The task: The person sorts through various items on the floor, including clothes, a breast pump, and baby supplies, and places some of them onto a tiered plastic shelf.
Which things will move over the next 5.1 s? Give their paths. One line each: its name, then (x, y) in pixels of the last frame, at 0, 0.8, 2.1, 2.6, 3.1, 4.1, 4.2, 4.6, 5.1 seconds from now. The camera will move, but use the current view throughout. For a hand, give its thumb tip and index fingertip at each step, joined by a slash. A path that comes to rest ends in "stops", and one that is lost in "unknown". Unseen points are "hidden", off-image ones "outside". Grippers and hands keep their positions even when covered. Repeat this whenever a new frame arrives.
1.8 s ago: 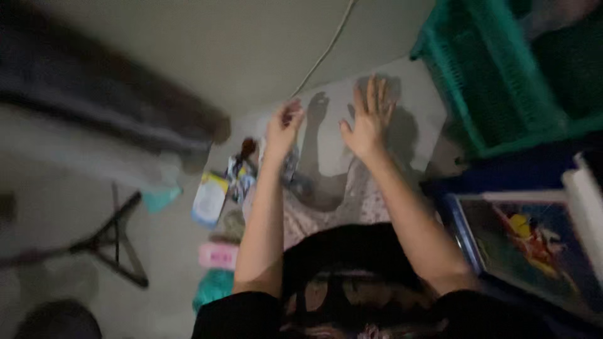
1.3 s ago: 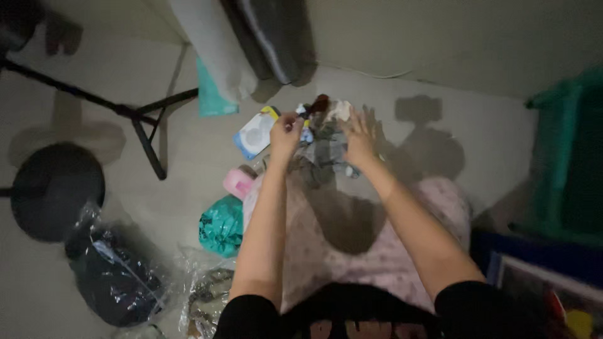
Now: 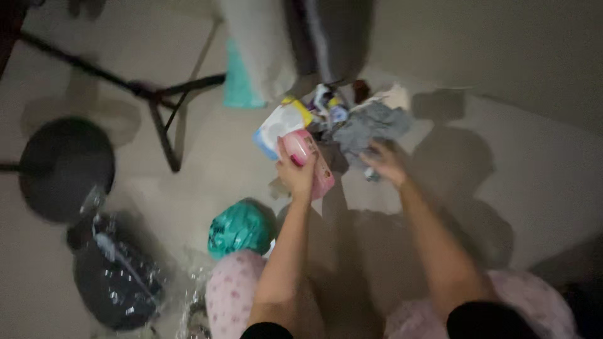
pink plastic case: (309, 162) outside outside stops
stuffed teal plastic bag: (240, 231) (240, 231) (240, 231) (240, 231) (257, 250) outside outside outside hidden
left hand: (316, 155)/(278, 140) outside outside (398, 158)/(395, 150) (253, 249)/(238, 236) outside outside outside unknown
right hand: (364, 159)/(369, 140) outside outside (447, 168)/(474, 139) (311, 184)/(314, 150) outside outside outside unknown

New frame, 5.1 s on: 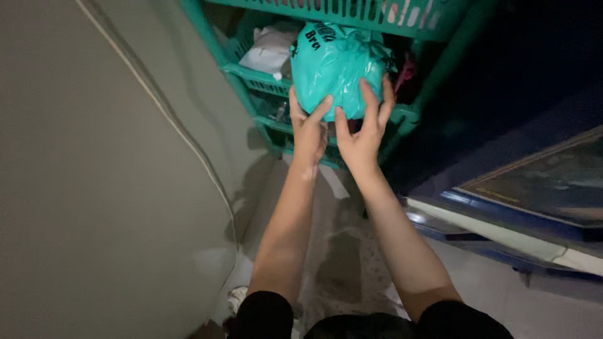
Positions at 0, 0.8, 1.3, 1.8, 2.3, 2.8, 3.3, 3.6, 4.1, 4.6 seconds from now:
stuffed teal plastic bag: (340, 71) (382, 23) (380, 32) stops
cream cloth: (237, 298) (237, 298) (237, 298) (237, 298) (237, 298) (237, 298) (275, 332) (280, 333) outside outside
left hand: (330, 101)/(307, 77) (351, 59)/(358, 18) (305, 113)/(293, 89) (201, 332)/(183, 335) outside outside outside outside outside outside
right hand: (339, 110)/(362, 84) (376, 75)/(384, 56) (303, 121)/(311, 98) (230, 281)/(215, 266) outside outside outside outside outside outside

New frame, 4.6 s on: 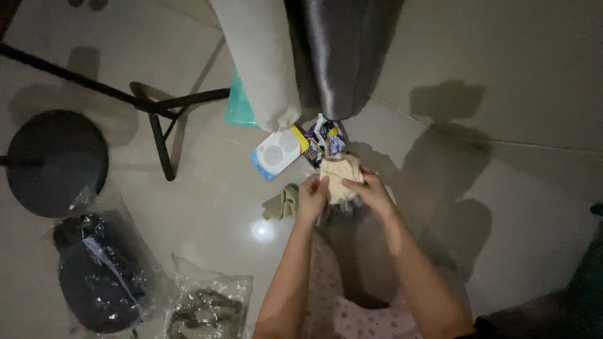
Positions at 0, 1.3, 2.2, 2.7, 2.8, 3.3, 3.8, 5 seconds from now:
cream cloth: (341, 177) (558, 290) outside outside outside outside hidden hidden
blue, white and yellow blister pack: (279, 152) (279, 152) (279, 152) (279, 152) (279, 152) (279, 152) (279, 152) (306, 170)
left hand: (327, 178)/(329, 183) outside outside outside outside outside outside (276, 192)/(269, 188)
right hand: (344, 181)/(343, 175) outside outside outside outside outside outside (322, 178)/(324, 159)

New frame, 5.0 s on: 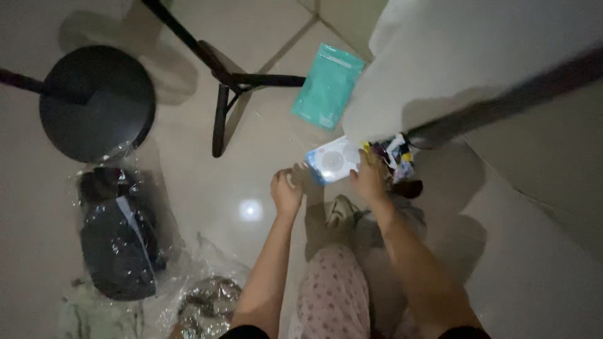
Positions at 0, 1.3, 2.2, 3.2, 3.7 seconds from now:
blue, white and yellow blister pack: (334, 160) (313, 169) (508, 287) outside hidden
flat teal pouch: (328, 86) (292, 158) (530, 276) outside hidden
left hand: (299, 176)/(291, 170) (297, 189)/(292, 187) (483, 268)/(482, 237) outside outside
right hand: (352, 172)/(359, 152) (330, 190)/(336, 181) (506, 294)/(517, 275) outside outside

